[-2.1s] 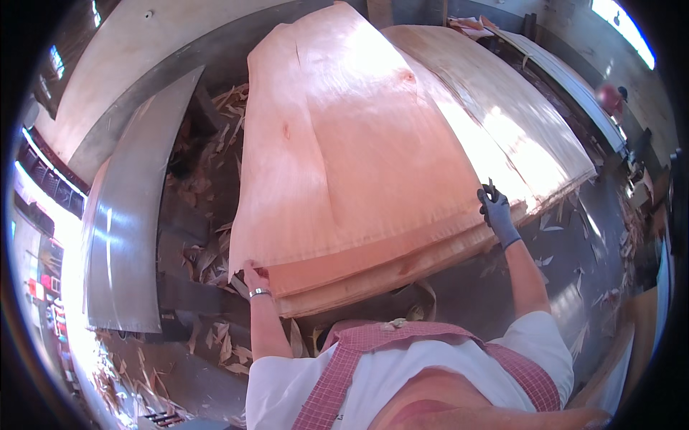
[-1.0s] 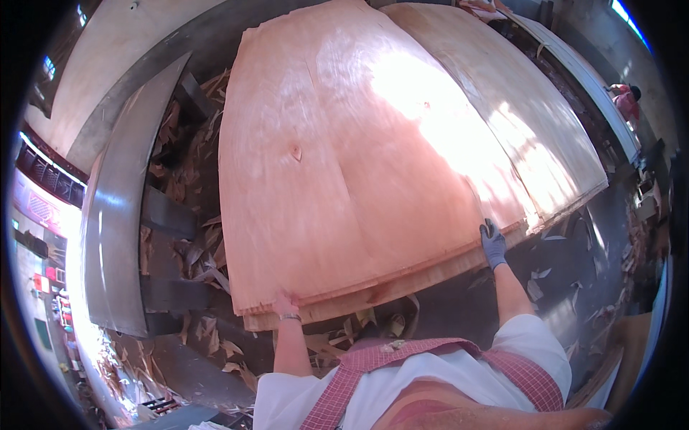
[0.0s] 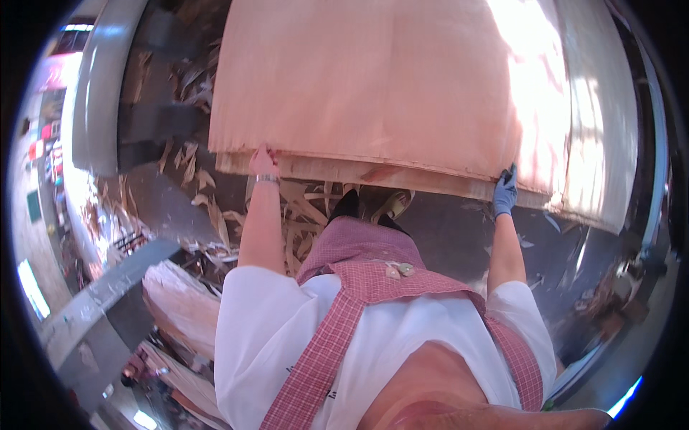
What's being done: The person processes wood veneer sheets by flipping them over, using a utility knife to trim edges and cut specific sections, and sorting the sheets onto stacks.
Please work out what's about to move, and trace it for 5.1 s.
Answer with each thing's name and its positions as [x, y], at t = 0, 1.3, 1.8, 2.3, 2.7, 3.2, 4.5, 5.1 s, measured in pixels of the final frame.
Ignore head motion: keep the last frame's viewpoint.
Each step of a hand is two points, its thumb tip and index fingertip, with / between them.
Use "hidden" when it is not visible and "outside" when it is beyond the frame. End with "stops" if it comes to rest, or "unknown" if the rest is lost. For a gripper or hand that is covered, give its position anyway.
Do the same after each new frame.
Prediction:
wide wood veneer sheet with knots: [361, 70] [380, 71] [405, 40] [400, 31] stops
long bamboo stick: hidden hidden hidden [548, 207] [534, 59] [512, 49] outside [68, 130]
small dark utility knife: [508, 174] [500, 175] [495, 180] hidden hidden hidden hidden hidden
left hand: [263, 142]/[264, 146] [411, 175]/[425, 146] [411, 177]/[429, 147] [411, 174]/[426, 147] [423, 156]/[429, 138] outside [222, 261]/[228, 260] [130, 240]/[132, 238]
right hand: [505, 169]/[515, 162] [498, 171]/[508, 166] [496, 175]/[509, 174] [516, 268]/[517, 272] [511, 156]/[508, 164] [494, 142]/[496, 149] [267, 76]/[272, 90] [91, 150]/[95, 157]

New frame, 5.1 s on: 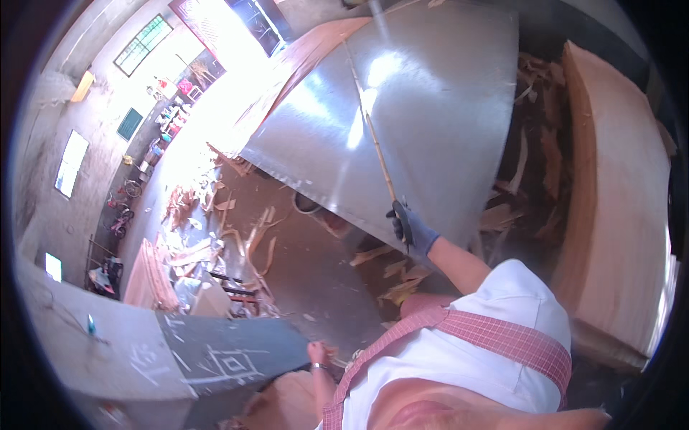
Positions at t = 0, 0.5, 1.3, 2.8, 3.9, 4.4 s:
long bamboo stick: [369, 124] [291, 106] [252, 105] [252, 109] [259, 114] hidden
wood veneer sheet with notched end: [291, 73] [291, 73] [291, 73] [247, 118] stops
small dark utility knife: hidden hidden hidden [244, 146] [244, 144] [226, 131]
left hand: [318, 340]/[320, 338] [281, 316]/[280, 315] [213, 196]/[211, 194] [232, 143]/[231, 145] [225, 156]/[224, 160] [222, 164]/[228, 161]
right hand: [394, 198]/[390, 212] [300, 152]/[300, 162] [249, 142]/[248, 147] [242, 144]/[244, 149] [243, 143]/[247, 143] [224, 132]/[228, 129]

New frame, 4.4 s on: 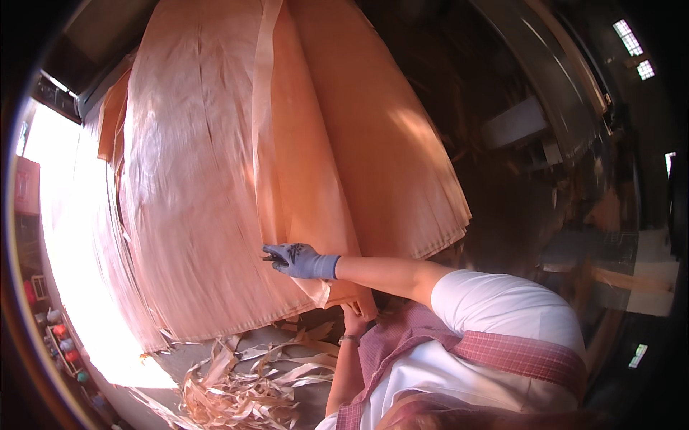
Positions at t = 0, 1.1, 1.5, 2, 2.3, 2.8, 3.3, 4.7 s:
long bamboo stick: hidden hidden hidden hidden hidden [583, 151] [589, 149] [597, 132]
wood veneer sheet with notched end: [280, 172] [467, 122] [555, 105] [547, 63] [544, 58] [552, 64] [560, 61] [570, 65]
small dark utility knife: [271, 257] [549, 199] [602, 194] hidden hidden hidden hidden hidden
left hand: [373, 307]/[348, 293] [484, 278]/[478, 268] [543, 208]/[536, 206] [572, 123]/[555, 122] [561, 105]/[552, 108] [568, 98]/[564, 97] [570, 99]/[564, 91] [568, 103]/[562, 100]
right hand: [276, 265]/[267, 246] [548, 201]/[554, 196] [602, 193]/[602, 191] [591, 132]/[581, 129] [590, 129]/[581, 129] [583, 148]/[583, 143] [591, 156]/[591, 153] [600, 139]/[600, 137]

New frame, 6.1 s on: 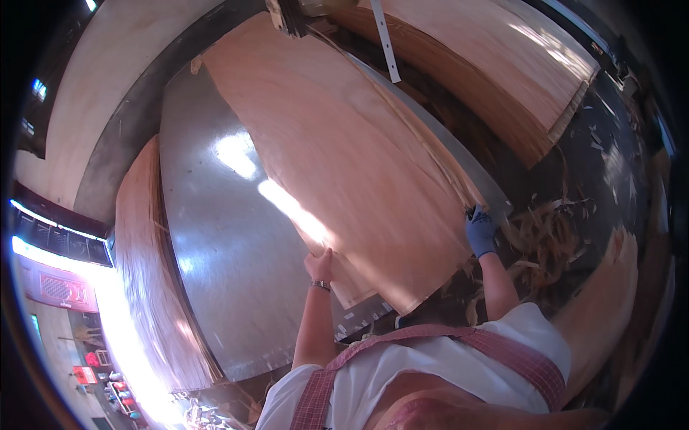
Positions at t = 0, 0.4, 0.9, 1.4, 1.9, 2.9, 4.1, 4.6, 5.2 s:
long bamboo stick: [404, 113] [408, 109] [366, 141] [326, 171] [326, 192] [432, 267] [237, 229] [153, 326] [174, 363]
wood veneer sheet with notched end: [344, 161] [341, 158] [353, 159] [358, 167] [348, 160] [344, 155] [302, 145] stops
wood veneer sheet with red knot: [151, 274] [151, 274] [151, 274] [151, 274] [151, 274] [151, 274] [151, 274] [151, 274] [189, 345]
small dark utility knife: [472, 212] [476, 201] [457, 251] [443, 204] [375, 240] [399, 204] hidden [205, 361] [203, 363]
left hand: [328, 247]/[321, 251] [330, 239]/[316, 243] [355, 229]/[339, 232] [394, 257]/[404, 265] [407, 288]/[414, 295] [424, 245]/[433, 247] [311, 357]/[322, 352] [220, 398]/[224, 392] [195, 400]/[198, 400]
right hand: [467, 210]/[475, 207] [473, 202]/[482, 196] [453, 249]/[460, 243] [444, 207]/[454, 196] [376, 256]/[367, 233] [392, 214]/[399, 203] [336, 326]/[335, 312] [199, 358]/[200, 355] [199, 364]/[205, 361]

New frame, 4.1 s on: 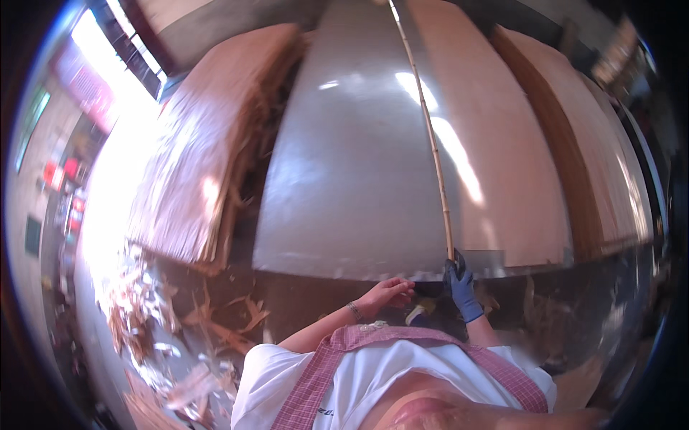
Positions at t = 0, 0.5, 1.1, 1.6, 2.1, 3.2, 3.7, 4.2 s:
long bamboo stick: [430, 129] [210, 152] [171, 212] [158, 186] [173, 177] [174, 286] [270, 315] [383, 264]
wood veneer sheet with red knot: [199, 145] [199, 145] [185, 208] [175, 192] [165, 178] [187, 185] [276, 166] [338, 132]
small dark utility knife: hidden [240, 227] [200, 233] [202, 234] [156, 212] hidden hidden [394, 213]
left hand: [405, 282]/[412, 284] [220, 276]/[228, 273] [163, 263]/[165, 264] [145, 242]/[147, 250] [158, 260]/[158, 262] [156, 231]/[159, 234] [205, 207]/[211, 209] [269, 175]/[272, 179]
right hand: [449, 264]/[452, 251] [235, 219]/[238, 216] [194, 232]/[202, 233] [198, 233]/[205, 231] [151, 214]/[161, 207] [176, 243]/[181, 249] [272, 253]/[290, 257] [381, 209]/[395, 215]

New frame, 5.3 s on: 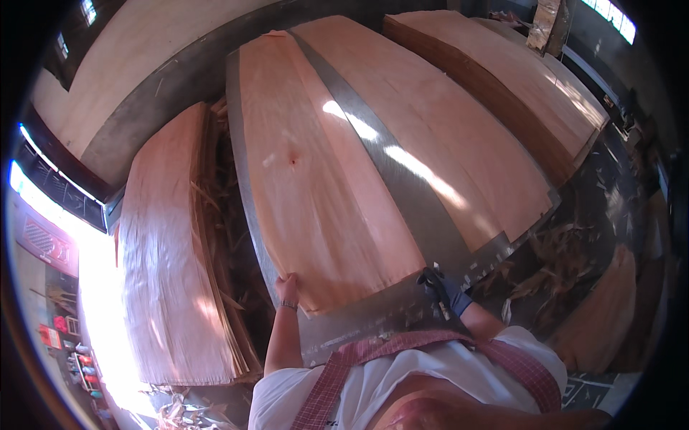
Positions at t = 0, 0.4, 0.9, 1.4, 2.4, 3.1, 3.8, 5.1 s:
long bamboo stick: [444, 310] [436, 265] [424, 213] [411, 170] [391, 160] [395, 177] [400, 201] [401, 161]
wood veneer sheet with red knot: [318, 177] [328, 176] [338, 172] [344, 170] [336, 180] [336, 195] [332, 203] [362, 166]
small dark utility knife: [430, 274] [440, 262] [450, 256] [462, 257] [445, 263] [428, 258] [429, 264] [443, 243]
left hand: [295, 274]/[292, 273] [304, 275]/[302, 275] [313, 265]/[308, 265] [308, 268]/[305, 268] [312, 281]/[306, 281] [305, 279]/[299, 278] [302, 288]/[298, 289] [372, 264]/[348, 249]
right hand: [428, 270]/[423, 283] [435, 263]/[444, 261] [442, 258]/[448, 260] [455, 260]/[465, 254] [439, 261]/[453, 246] [426, 258]/[444, 243] [427, 265]/[445, 247] [439, 247]/[445, 237]

